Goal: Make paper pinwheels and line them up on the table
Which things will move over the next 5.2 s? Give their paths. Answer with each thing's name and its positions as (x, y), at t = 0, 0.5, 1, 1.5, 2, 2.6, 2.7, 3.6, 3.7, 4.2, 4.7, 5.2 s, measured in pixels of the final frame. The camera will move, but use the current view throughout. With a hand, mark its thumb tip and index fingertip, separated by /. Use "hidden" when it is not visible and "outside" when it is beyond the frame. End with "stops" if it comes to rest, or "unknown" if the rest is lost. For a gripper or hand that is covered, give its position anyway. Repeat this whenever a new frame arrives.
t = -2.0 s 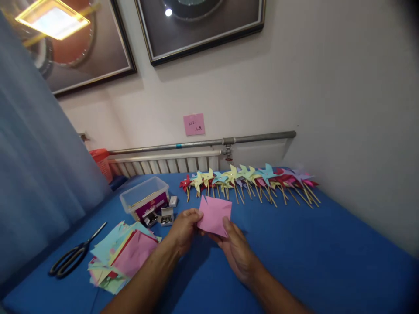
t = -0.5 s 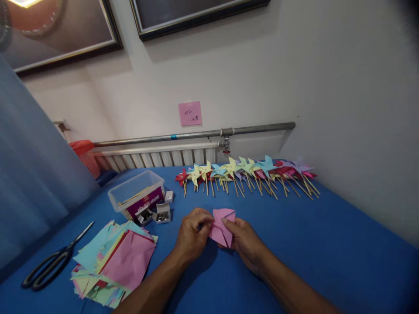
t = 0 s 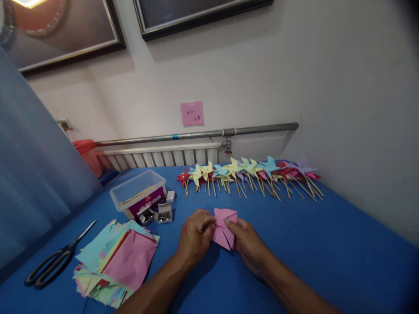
left hand: (211, 223)/(220, 224) (214, 225)/(220, 225) (217, 221)/(212, 224) (217, 219)/(211, 226) (212, 216)/(209, 227) (214, 217)/(211, 227) (216, 219)/(212, 227) (211, 216)/(209, 224) (213, 216)/(210, 226) (212, 217)/(211, 229) (212, 220)/(211, 222) (207, 221)/(214, 218)

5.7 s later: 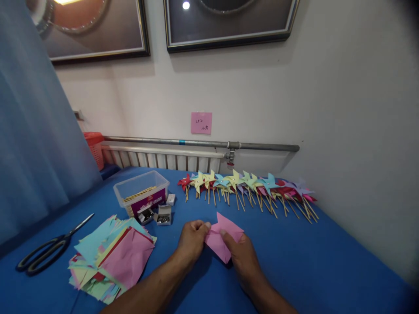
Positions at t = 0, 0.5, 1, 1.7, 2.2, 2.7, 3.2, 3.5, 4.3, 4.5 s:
pink paper square (pinwheel): (221, 236) (221, 237) (221, 238) (213, 238) (220, 241) (217, 240) (218, 241) (219, 241) (215, 234) (209, 231)
left hand: (214, 220)/(205, 234) (215, 224)/(210, 233) (216, 228)/(209, 235) (214, 226)/(208, 234) (216, 231)/(213, 238) (218, 229)/(212, 237) (221, 228)/(213, 237) (220, 232)/(212, 235) (214, 228)/(207, 230) (208, 227)/(200, 227)
right hand: (220, 226)/(215, 227) (220, 228)/(216, 228) (217, 229)/(215, 231) (216, 235)/(213, 234) (224, 223)/(222, 226) (218, 230)/(218, 227) (220, 230)/(220, 227) (222, 226)/(223, 221) (225, 225)/(222, 214) (223, 236)/(214, 216)

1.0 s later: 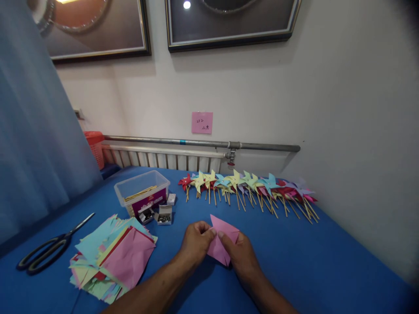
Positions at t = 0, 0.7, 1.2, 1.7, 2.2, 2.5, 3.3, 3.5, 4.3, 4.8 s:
pink paper square (pinwheel): (222, 238) (214, 237) (221, 241) (218, 240) (220, 240) (220, 241) (216, 234) (210, 231) (211, 232) (213, 234)
left hand: (217, 228)/(211, 235) (215, 226)/(209, 234) (217, 231)/(215, 238) (219, 229)/(213, 237) (223, 228)/(215, 237) (222, 232)/(213, 235) (215, 228)/(209, 230) (209, 227)/(201, 227) (208, 229)/(203, 229) (213, 230)/(204, 232)
right hand: (218, 229)/(217, 231) (217, 235)/(215, 234) (226, 223)/(223, 226) (219, 230)/(219, 227) (221, 230)/(221, 227) (223, 226)/(224, 221) (227, 225)/(223, 214) (225, 236)/(216, 216) (222, 238)/(214, 237) (218, 231)/(217, 235)

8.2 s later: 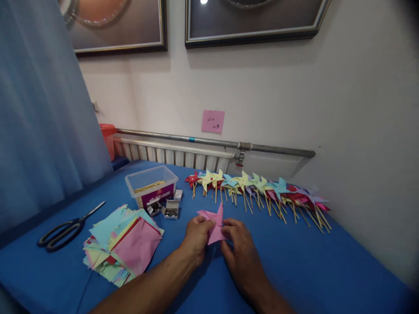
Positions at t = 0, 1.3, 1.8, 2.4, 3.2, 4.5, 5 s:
pink paper square (pinwheel): (215, 224) (219, 223) (221, 224) (222, 227) (225, 234) stops
left hand: (218, 221)/(209, 223) (223, 227)/(221, 224) (224, 227)/(220, 227) (224, 226)/(220, 227) (226, 232)/(221, 233) (173, 211)/(173, 212) (172, 212)/(171, 212)
right hand: (225, 237)/(220, 232) (226, 226)/(224, 235) (227, 229)/(226, 238) (226, 225)/(228, 226) (223, 229)/(222, 231) stops

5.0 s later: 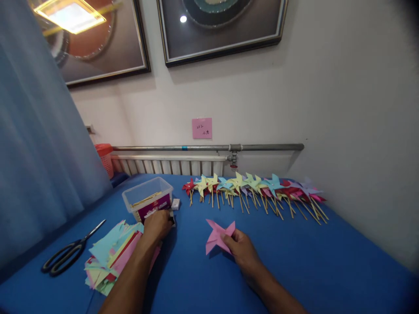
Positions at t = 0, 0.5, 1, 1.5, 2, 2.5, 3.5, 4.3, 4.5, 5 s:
small metal thumbtack: hidden hidden hidden (193, 225) (194, 233) (213, 235) stops
left hand: (169, 221)/(169, 222) (168, 216)/(168, 218) (186, 226)/(188, 229) (192, 226)/(193, 230) (192, 235)/(197, 236) (210, 232)/(211, 238) (214, 233)/(214, 239) stops

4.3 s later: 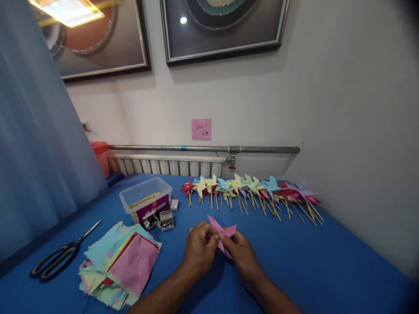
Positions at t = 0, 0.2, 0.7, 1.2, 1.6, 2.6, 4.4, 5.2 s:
left hand: (215, 234)/(214, 241) (215, 235)/(215, 241) (214, 236)/(214, 240) (215, 236)/(215, 239) (214, 236)/(214, 237) (222, 239)/(217, 238) unknown

